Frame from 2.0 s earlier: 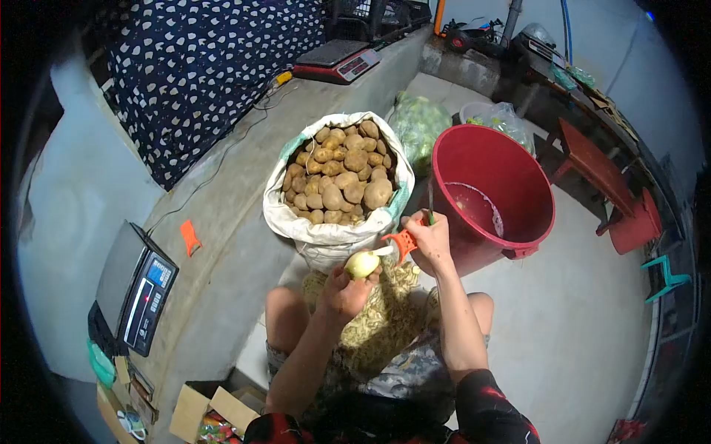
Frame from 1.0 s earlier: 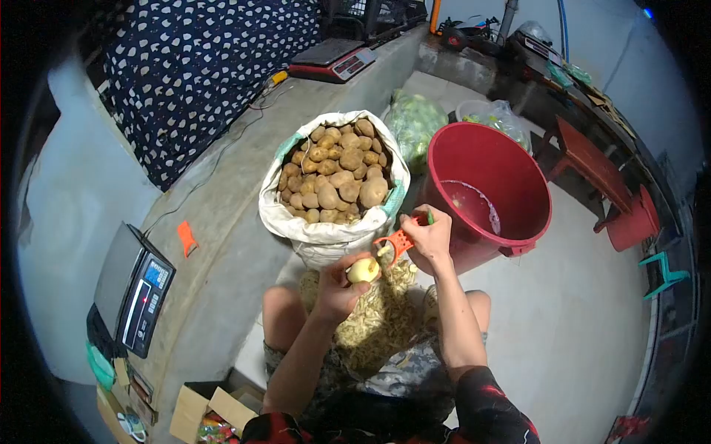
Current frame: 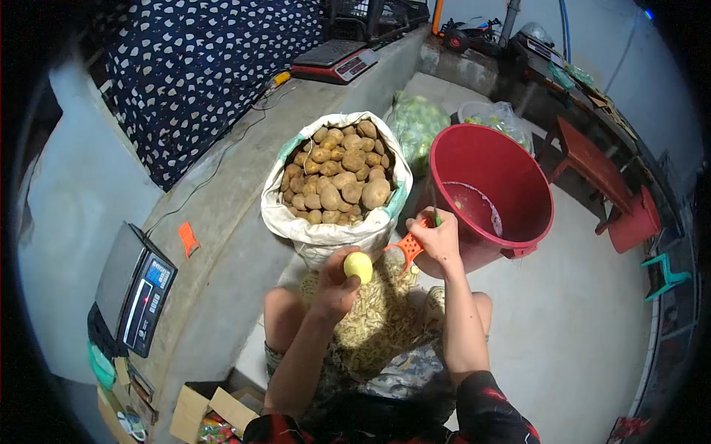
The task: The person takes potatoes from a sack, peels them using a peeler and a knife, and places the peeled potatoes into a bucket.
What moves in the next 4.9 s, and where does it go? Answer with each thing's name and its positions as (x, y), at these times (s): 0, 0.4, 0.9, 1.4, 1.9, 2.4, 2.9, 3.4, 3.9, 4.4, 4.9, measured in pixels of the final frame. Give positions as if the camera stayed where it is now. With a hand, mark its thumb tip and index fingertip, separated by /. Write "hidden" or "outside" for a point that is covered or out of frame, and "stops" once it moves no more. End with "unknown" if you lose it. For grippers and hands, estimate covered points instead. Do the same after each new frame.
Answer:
small peeled potato: (358, 268) (360, 272) (367, 276) (367, 277) (374, 279) (387, 263) (466, 204) hidden hidden hidden hidden
orange peeler: (407, 248) (388, 261) (402, 252) (402, 246) (402, 263) (466, 229) (527, 233) (520, 232) (486, 226) (479, 227) (479, 228)
green-handled knife: (435, 212) (417, 224) (430, 212) (436, 216) (431, 227) (505, 204) (555, 226) (550, 220) (512, 210) stops
left hand: (362, 279)/(358, 253) (371, 283)/(363, 258) (369, 285)/(367, 262) (362, 282)/(372, 264) (378, 284)/(376, 264) (396, 262)/(390, 259) (472, 211)/(467, 194) (392, 204)/(389, 194) (306, 243)/(301, 234) (302, 229)/(295, 223) (306, 240)/(303, 228)
right hand: (411, 222)/(421, 229) (394, 231)/(406, 232) (403, 227)/(413, 230) (408, 219)/(418, 219) (403, 233)/(416, 228) (473, 203)/(476, 208) (537, 214)/(533, 219) (532, 209)/(528, 217) (493, 202)/(492, 214) (487, 202)/(490, 216) (488, 204)/(486, 213)

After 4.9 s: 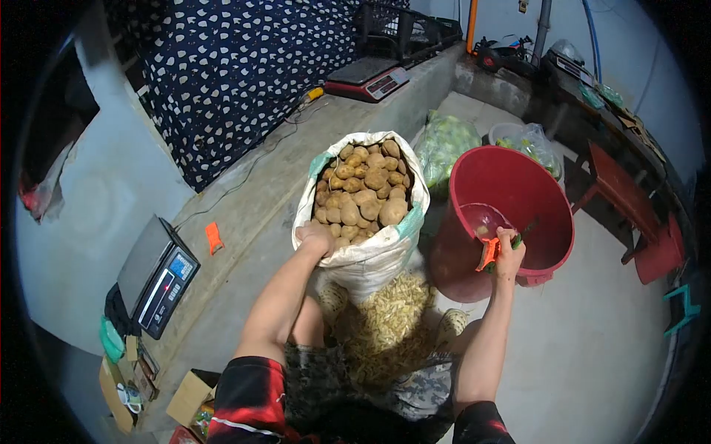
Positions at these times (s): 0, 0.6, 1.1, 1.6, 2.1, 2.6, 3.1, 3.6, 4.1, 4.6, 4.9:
large potato: hidden (342, 226) (359, 256) (355, 256) (356, 261) (348, 260) (354, 260) (353, 268) (350, 260) (355, 263) (357, 269)
orange peeler: (489, 253) (470, 256) (396, 287) (368, 302) (375, 294) (376, 298) (369, 306) (377, 303) (372, 310) (370, 308) (377, 295)
green-handled knife: (520, 236) (503, 239) (409, 254) (367, 272) (380, 266) (380, 265) (367, 276) (376, 271) (368, 276) (371, 277) (376, 255)
left hand: (322, 252)/(322, 240) (330, 220)/(340, 211) (366, 274)/(358, 238) (362, 273)/(349, 242) (361, 277)/(355, 249) (355, 277)/(346, 244) (357, 278)/(348, 246) (356, 287)/(355, 255) (354, 274)/(348, 247) (360, 279)/(353, 249) (361, 290)/(359, 254)
right hand: (500, 229)/(497, 239) (483, 231)/(482, 240) (401, 260)/(411, 258) (369, 281)/(381, 272) (374, 274)/(387, 267) (376, 274)/(387, 268) (365, 284)/(376, 275) (377, 276)/(391, 270) (370, 285)/(382, 278) (369, 284)/(380, 276) (381, 269)/(392, 262)

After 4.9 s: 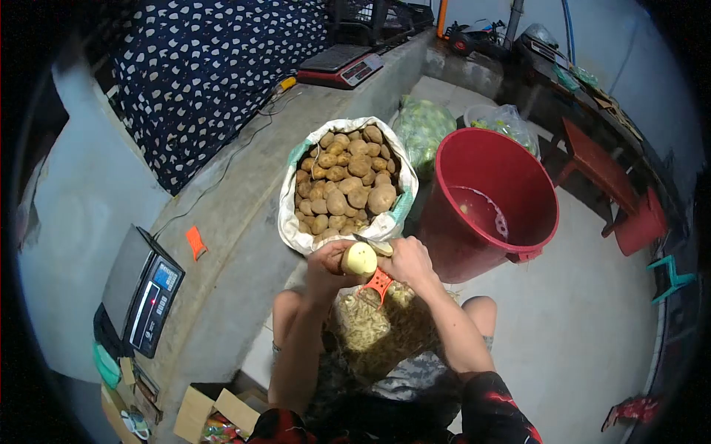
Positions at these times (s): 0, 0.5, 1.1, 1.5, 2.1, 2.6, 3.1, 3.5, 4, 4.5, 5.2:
large potato: (358, 260) (351, 256) (355, 258) (349, 252) (356, 254) (355, 260) (355, 261) (348, 248) (345, 247) (356, 256) (369, 261)
orange peeler: (378, 284) (374, 297) (377, 300) (377, 300) (378, 303) (378, 299) (385, 280) (379, 290) (385, 280) (384, 260) (394, 256)
green-handled knife: (372, 243) (361, 265) (359, 269) (369, 264) (368, 269) (371, 266) (385, 239) (377, 250) (390, 241) (409, 233) (420, 227)
left hand: (365, 281)/(358, 245) (360, 279)/(349, 243) (363, 277)/(355, 246) (357, 272)/(346, 238) (364, 273)/(353, 244) (361, 281)/(354, 249) (359, 281)/(353, 249) (353, 266)/(343, 230) (335, 248)/(343, 231) (341, 249)/(354, 243) (374, 279)/(365, 252)
right hand: (379, 257)/(389, 250) (369, 274)/(378, 262) (373, 273)/(383, 264) (371, 274)/(381, 267) (370, 278)/(379, 267) (374, 274)/(387, 266) (387, 251)/(400, 247) (376, 263)/(386, 258) (387, 254)/(396, 252) (398, 231)/(402, 237) (407, 225)/(410, 227)

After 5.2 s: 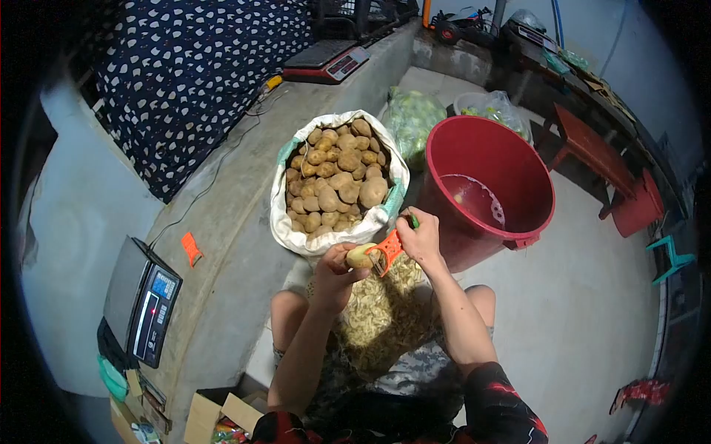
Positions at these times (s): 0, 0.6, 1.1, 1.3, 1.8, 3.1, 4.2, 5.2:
large potato: (362, 256) (362, 268) (363, 259) (363, 266) (368, 260) (354, 263) (358, 273) (362, 262)
orange peeler: (388, 250) (407, 233) (388, 252) (404, 232) (385, 258) (406, 229) (407, 236) (397, 243)
green-handled knife: (412, 219) (433, 203) (415, 219) (433, 203) (413, 222) (433, 199) (435, 200) (429, 204)
left hand: (368, 275)/(358, 248) (365, 292)/(366, 253) (368, 276)/(367, 247) (354, 281)/(371, 251) (367, 280)/(373, 245) (348, 279)/(352, 247) (360, 293)/(361, 253) (353, 278)/(363, 245)
right hand: (399, 218)/(402, 220) (415, 205)/(417, 208) (403, 218)/(407, 216) (415, 207)/(419, 210) (398, 219)/(403, 214) (419, 206)/(422, 211) (414, 209)/(416, 214) (413, 211)/(416, 217)

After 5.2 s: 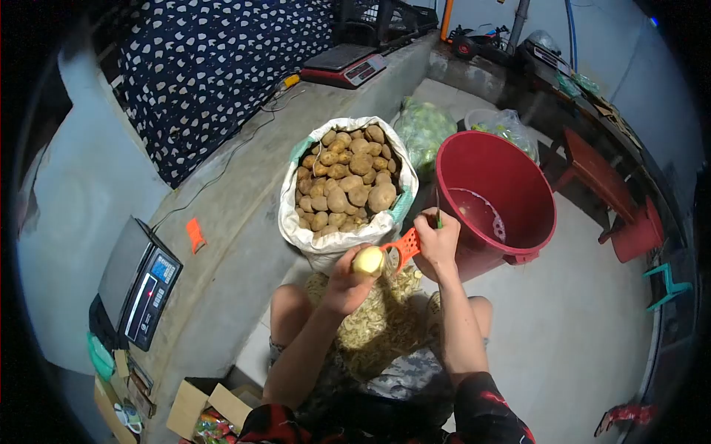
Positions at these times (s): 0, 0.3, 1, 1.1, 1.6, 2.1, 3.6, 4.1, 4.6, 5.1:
orange peeler: (403, 246) (402, 245) (390, 254) (393, 250) (394, 255) (414, 241) (405, 249) (404, 243) (412, 238) (401, 251)
green-handled knife: (438, 212) (443, 220) (432, 228) (433, 226) (439, 230) (452, 209) (438, 211) (442, 217) (449, 209) (441, 215)

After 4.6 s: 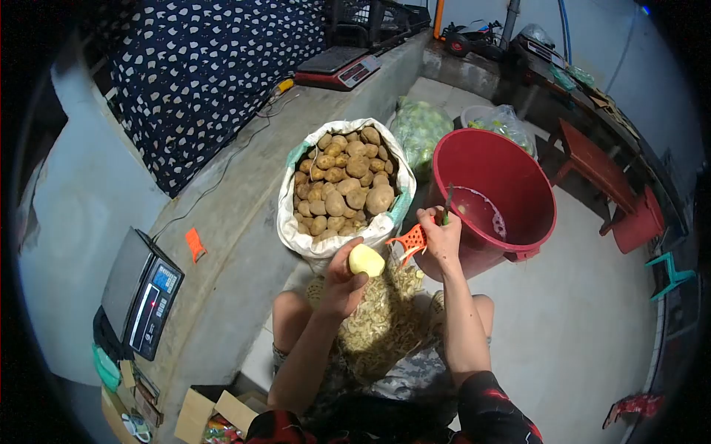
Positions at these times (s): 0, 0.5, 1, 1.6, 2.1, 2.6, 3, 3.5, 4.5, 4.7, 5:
large potato: (367, 261) (368, 263) (360, 260) (360, 255) (470, 205) hidden hidden hidden hidden hidden hidden
small brown potato: hidden hidden hidden hidden hidden hidden hidden hidden (348, 232) (364, 246) (376, 258)
orange peeler: (411, 240) (400, 254) (412, 237) (430, 234) (478, 230) (480, 233) (463, 234) (456, 240) (418, 246) (402, 250) (391, 248)
green-handled knife: (447, 209) (439, 216) (459, 218) (470, 217) (518, 215) (521, 214) (503, 212) (493, 218) (450, 219) (432, 214) (421, 219)
left hand: (364, 276)/(361, 241) (360, 271)/(368, 245) (338, 263)/(359, 246) (347, 249)/(369, 252) (472, 213)/(466, 190) (436, 203)/(433, 193) (309, 236)/(301, 217) (303, 227)/(295, 222) (345, 241)/(344, 222) (369, 260)/(364, 238) (376, 269)/(376, 247)
right hand: (422, 211)/(424, 221) (412, 221)/(415, 224) (435, 210)/(438, 214) (453, 206)/(455, 212) (496, 204)/(492, 211) (497, 206)/(496, 218) (479, 206)/(478, 217) (471, 212)/(470, 222) (430, 216)/(433, 226) (415, 217)/(417, 227) (406, 214)/(409, 219)

